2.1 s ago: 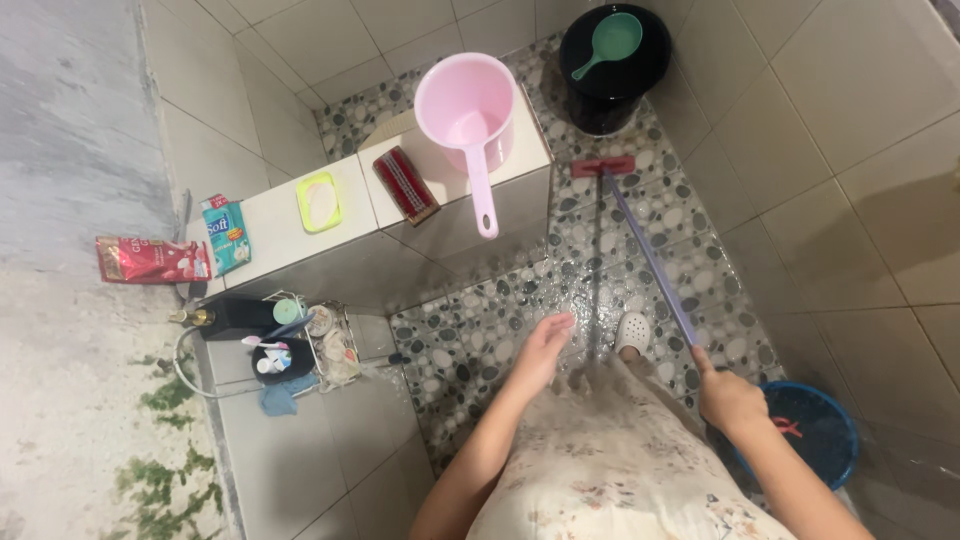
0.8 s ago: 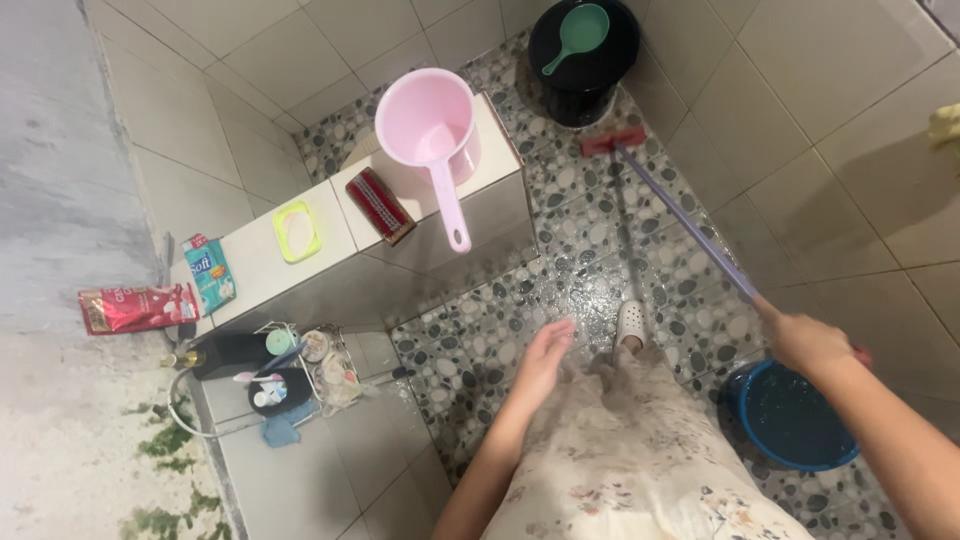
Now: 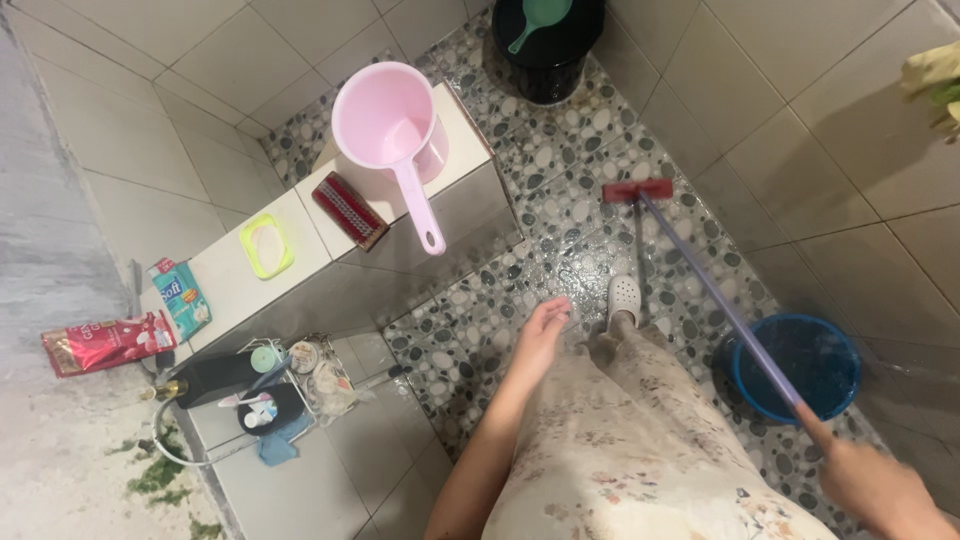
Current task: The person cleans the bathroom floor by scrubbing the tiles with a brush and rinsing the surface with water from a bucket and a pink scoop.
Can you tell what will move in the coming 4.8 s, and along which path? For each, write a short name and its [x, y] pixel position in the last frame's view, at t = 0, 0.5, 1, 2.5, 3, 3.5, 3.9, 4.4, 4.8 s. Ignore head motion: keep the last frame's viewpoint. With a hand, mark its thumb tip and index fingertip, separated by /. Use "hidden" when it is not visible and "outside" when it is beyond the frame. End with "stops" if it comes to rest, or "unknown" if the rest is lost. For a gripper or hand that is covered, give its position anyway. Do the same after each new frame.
long-handled floor brush with purple pole and red head: [720, 300] [681, 288] [608, 205] [453, 105] [440, 14] outside outside [424, 44] [527, 114]
black bucket with green scoop: [547, 35] [547, 35] [547, 35] [547, 35] [546, 30] [539, 31] [563, 61] [620, 116] [622, 131]
left hand: [562, 314]/[564, 299] [549, 318]/[550, 303] [546, 325]/[545, 307] [462, 77]/[472, 88] outside/[448, 19] outside outside [447, 16]/[458, 35] [532, 86]/[528, 97]
right hand: [834, 475]/[802, 405] [815, 439]/[767, 373] [698, 298]/[665, 258] [623, 144]/[617, 152] [567, 95]/[563, 105] [562, 89]/[567, 95] [593, 112]/[597, 117] [654, 160]/[658, 163] [645, 176]/[635, 181]

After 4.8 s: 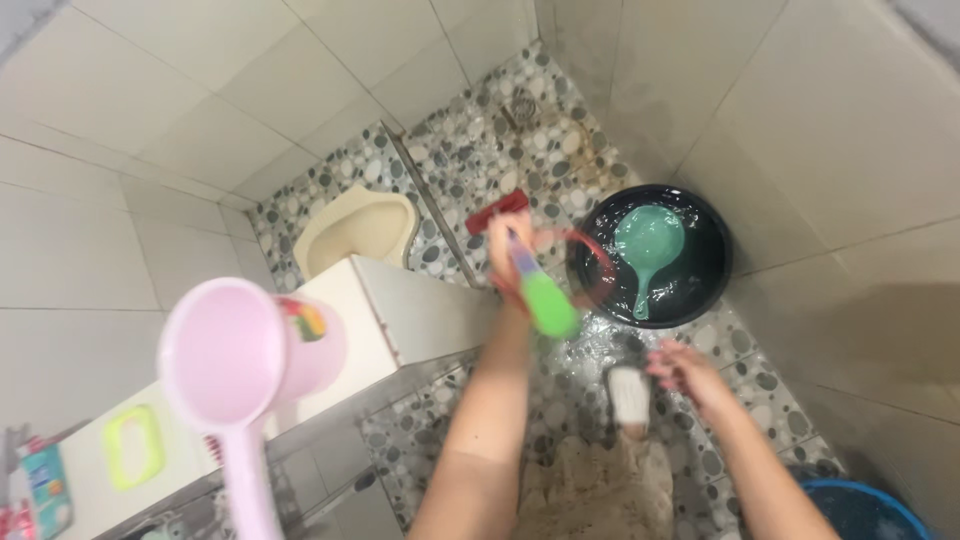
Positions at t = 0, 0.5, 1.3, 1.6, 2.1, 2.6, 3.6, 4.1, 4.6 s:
long-handled floor brush with purple pole and red head: [521, 258] [578, 367] [587, 347] [562, 336] [564, 296] [564, 267] [623, 131] [624, 154] [630, 223]
left hand: [531, 225]/[525, 235] [610, 430]/[615, 386] [501, 424]/[505, 395] [509, 393]/[515, 367] [497, 377]/[506, 356] [510, 375]/[520, 355] [490, 214]/[484, 210] [492, 210]/[479, 205] [485, 201]/[476, 197]
right hand: [668, 346]/[656, 342] [635, 465]/[633, 423] [655, 469]/[647, 419] [612, 460]/[608, 406] [619, 416]/[610, 370] [619, 371]/[617, 336] [711, 186]/[696, 167] [709, 210]/[699, 188] [764, 315]/[746, 275]

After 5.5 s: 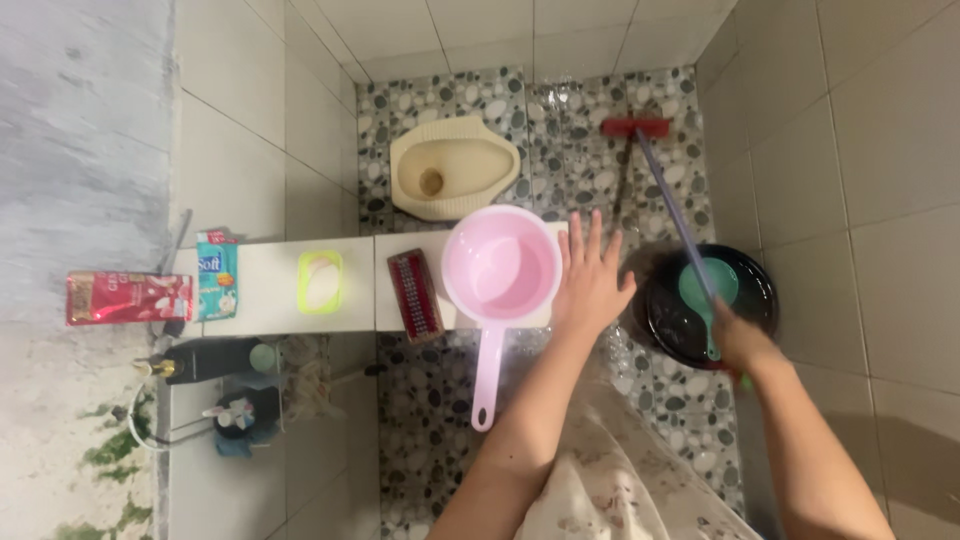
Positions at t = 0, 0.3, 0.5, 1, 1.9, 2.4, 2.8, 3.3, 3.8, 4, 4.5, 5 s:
long-handled floor brush with purple pole and red head: [681, 228] [697, 287] [685, 212] [739, 247] [711, 247] [674, 250] [657, 257] [698, 235] [738, 299] [728, 261] [752, 300] [737, 314]
left hand: [629, 272]/[616, 223] [634, 272]/[618, 231] [635, 276]/[621, 235] [634, 276]/[621, 243] [633, 276]/[617, 242] [689, 263]/[675, 240] [673, 300]/[655, 265] [728, 272]/[716, 274] [776, 346]/[749, 346] [754, 307]/[734, 312] [778, 337]/[757, 349] [758, 342]/[731, 353]
right hand: [720, 326]/[716, 296] [758, 401]/[752, 366] [734, 309]/[723, 280] [828, 316]/[824, 316] [792, 349]/[773, 307] [691, 330]/[692, 312] [679, 329]/[681, 318] [746, 304]/[745, 286] [755, 438]/[769, 396] [751, 442]/[767, 405] [789, 426]/[769, 399] [772, 382]/[775, 383]

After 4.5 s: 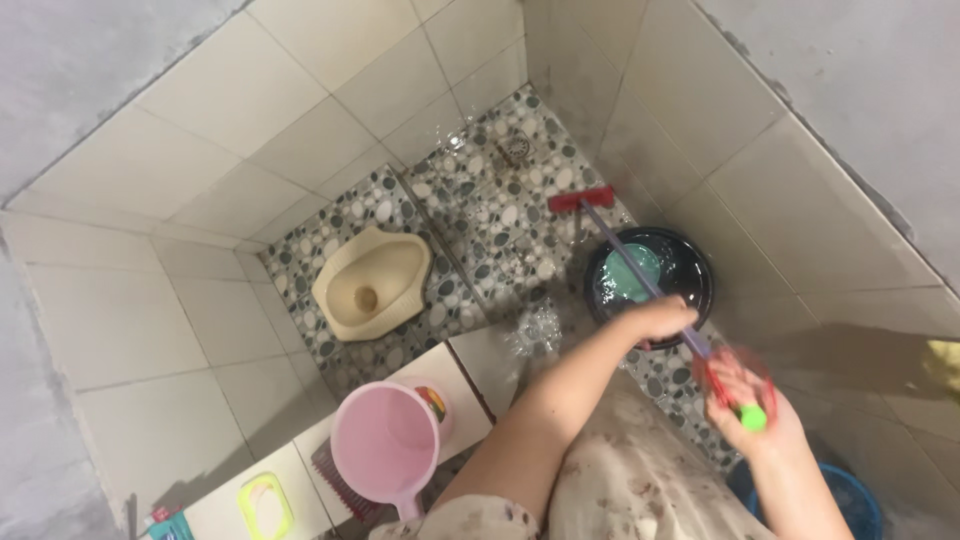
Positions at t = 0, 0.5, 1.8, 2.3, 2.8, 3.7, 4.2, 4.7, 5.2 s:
long-handled floor brush with purple pole and red head: [657, 294] [653, 313] [585, 288] [588, 297] [590, 290] [556, 238] [615, 253] [638, 277] [636, 307]
left hand: [696, 316]/[690, 331] [685, 326]/[672, 344] [624, 293]/[617, 300] [626, 302]/[625, 313] [629, 296]/[629, 306] [585, 253]/[587, 252] [649, 276]/[649, 288] [670, 304]/[668, 314] [652, 343]/[632, 314]
right hand: [744, 400]/[719, 378] [712, 362]/[712, 366] [693, 320]/[668, 323] [681, 325]/[663, 328] [673, 327]/[664, 330] [653, 319]/[632, 306] [688, 358]/[670, 329] [701, 386]/[692, 356] [760, 395]/[743, 365]

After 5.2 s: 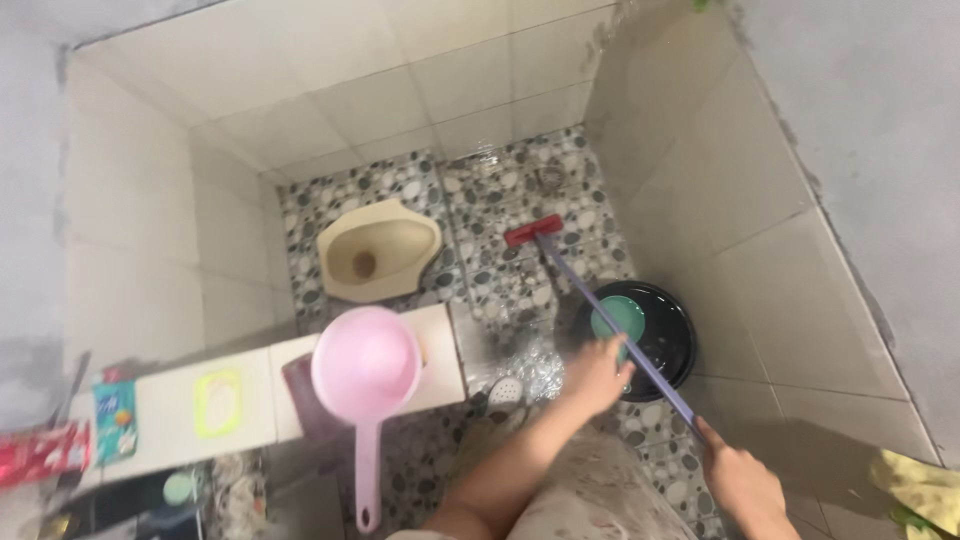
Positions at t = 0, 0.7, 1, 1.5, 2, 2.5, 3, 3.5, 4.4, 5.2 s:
long-handled floor brush with purple pole and red head: [622, 336] [577, 260] [565, 255] [555, 253] [539, 267] [518, 276] [575, 278] [587, 253] [593, 304] [590, 326]
left hand: [630, 366]/[619, 336] [511, 352]/[504, 341] [508, 353]/[494, 332] [514, 353]/[496, 325] [513, 351]/[495, 321] [511, 351]/[493, 323] [514, 348]/[496, 318] [513, 352]/[497, 324] [514, 350]/[500, 325] [520, 346]/[503, 321]
right hand: [710, 451]/[703, 420] [648, 336]/[637, 311] [621, 328]/[611, 305] [608, 330]/[604, 305] [588, 341]/[582, 313] [557, 344]/[552, 314] [652, 360]/[646, 333] [643, 329]/[642, 300] [674, 414]/[666, 373] [719, 448]/[673, 377]

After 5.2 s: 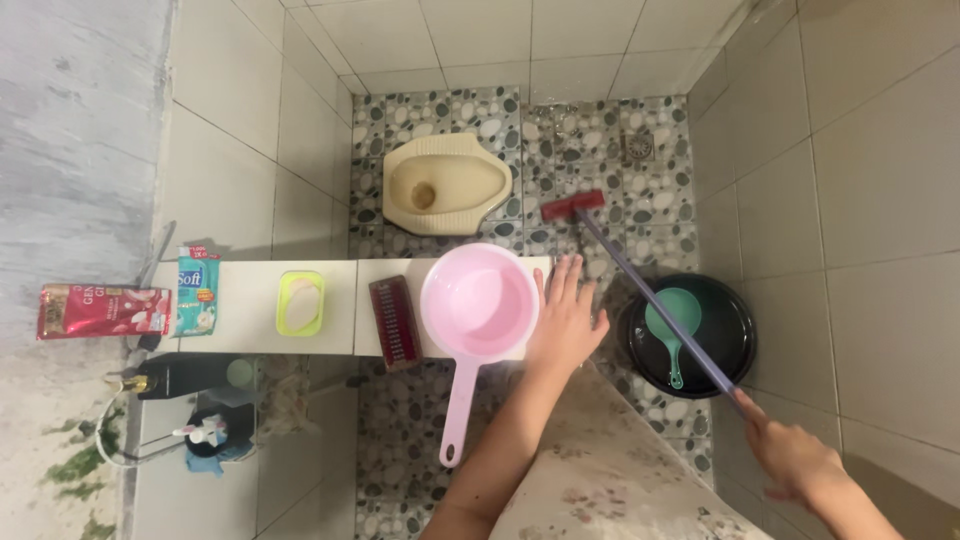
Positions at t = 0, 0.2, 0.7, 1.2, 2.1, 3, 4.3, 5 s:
long-handled floor brush with purple pole and red head: [660, 307] [637, 260] [658, 305] [706, 340] [724, 271] [771, 299] [667, 225] [639, 285]
right hand: [767, 459]/[736, 379] [711, 392]/[693, 321] [750, 465]/[735, 385] [802, 488]/[790, 434] [773, 362]/[774, 338] [838, 386]/[841, 372] [711, 321]/[706, 277] [692, 392]/[687, 358]

